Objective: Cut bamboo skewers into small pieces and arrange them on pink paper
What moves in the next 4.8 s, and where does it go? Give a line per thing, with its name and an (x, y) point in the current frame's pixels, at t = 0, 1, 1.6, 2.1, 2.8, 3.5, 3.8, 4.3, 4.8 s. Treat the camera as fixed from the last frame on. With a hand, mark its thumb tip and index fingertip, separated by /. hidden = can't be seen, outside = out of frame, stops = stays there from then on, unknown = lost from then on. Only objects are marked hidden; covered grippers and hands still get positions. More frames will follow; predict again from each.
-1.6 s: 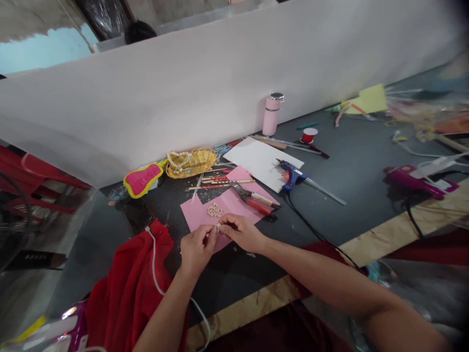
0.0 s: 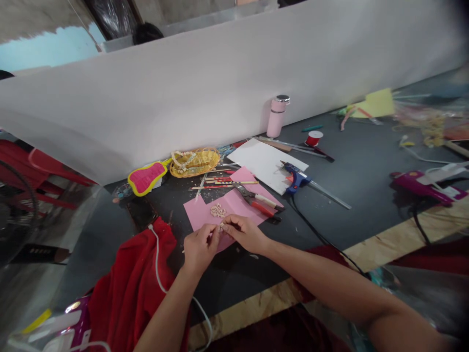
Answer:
short bamboo skewer: (221, 226) (221, 227) (222, 226) (221, 226) (222, 226) (222, 226) (221, 226) (200, 220) (203, 222)
left hand: (218, 230)/(218, 231) (218, 230)/(218, 231) (219, 231)/(218, 231) (219, 231)/(218, 232) (219, 231)/(219, 231) (219, 231)/(218, 231) (218, 230)/(218, 231) (203, 223)/(202, 224) (205, 224)/(204, 224)
right hand: (222, 226)/(221, 231) (222, 227)/(221, 231) (223, 226)/(222, 231) (222, 226)/(221, 231) (222, 226)/(221, 230) (222, 225)/(221, 231) (222, 226)/(222, 231) (232, 217)/(227, 217) (229, 203)/(227, 204)

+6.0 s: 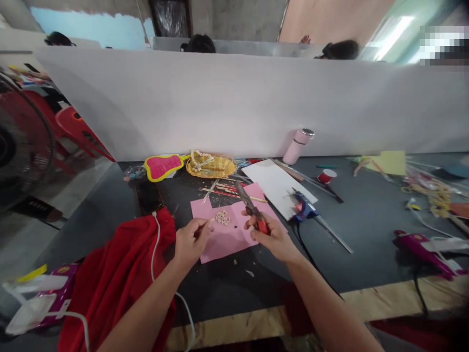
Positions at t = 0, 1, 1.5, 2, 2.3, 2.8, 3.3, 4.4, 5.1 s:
red-handled cutting shears: (254, 212) (226, 233) (227, 234) (228, 238) (228, 238) (231, 236) (231, 233) stops
right hand: (251, 231)/(248, 223) (244, 248)/(232, 244) (244, 246)/(233, 230) (242, 251)/(229, 227) (243, 249)/(230, 230) (245, 247)/(232, 224) (244, 245)/(234, 224) (250, 242)/(237, 221) (248, 245)/(236, 226)

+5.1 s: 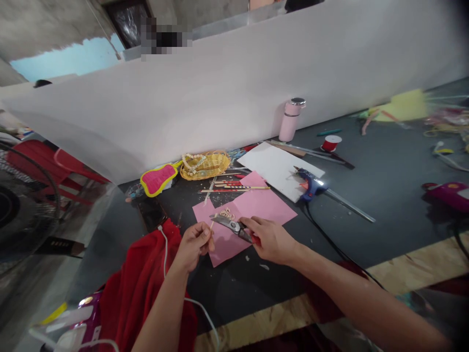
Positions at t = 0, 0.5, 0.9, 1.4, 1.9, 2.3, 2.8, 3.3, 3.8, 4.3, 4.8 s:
left hand: (212, 229)/(208, 237) (213, 228)/(215, 229) (214, 228)/(212, 235) (214, 226)/(215, 226) (213, 228)/(213, 231) (214, 229)/(212, 234) (214, 227)/(211, 233) (213, 233)/(208, 240) (214, 226)/(213, 231) (214, 232)/(210, 239) (215, 228)/(211, 235)

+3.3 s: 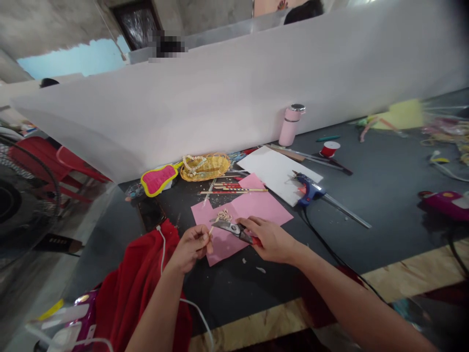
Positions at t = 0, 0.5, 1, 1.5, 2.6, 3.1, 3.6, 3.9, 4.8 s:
left hand: (211, 234)/(206, 241) (213, 227)/(211, 232) (212, 233)/(207, 240) (214, 229)/(209, 236) (213, 231)/(211, 238) (212, 231)/(208, 239) (213, 231)/(208, 239) (213, 227)/(211, 232) (214, 228)/(208, 235)

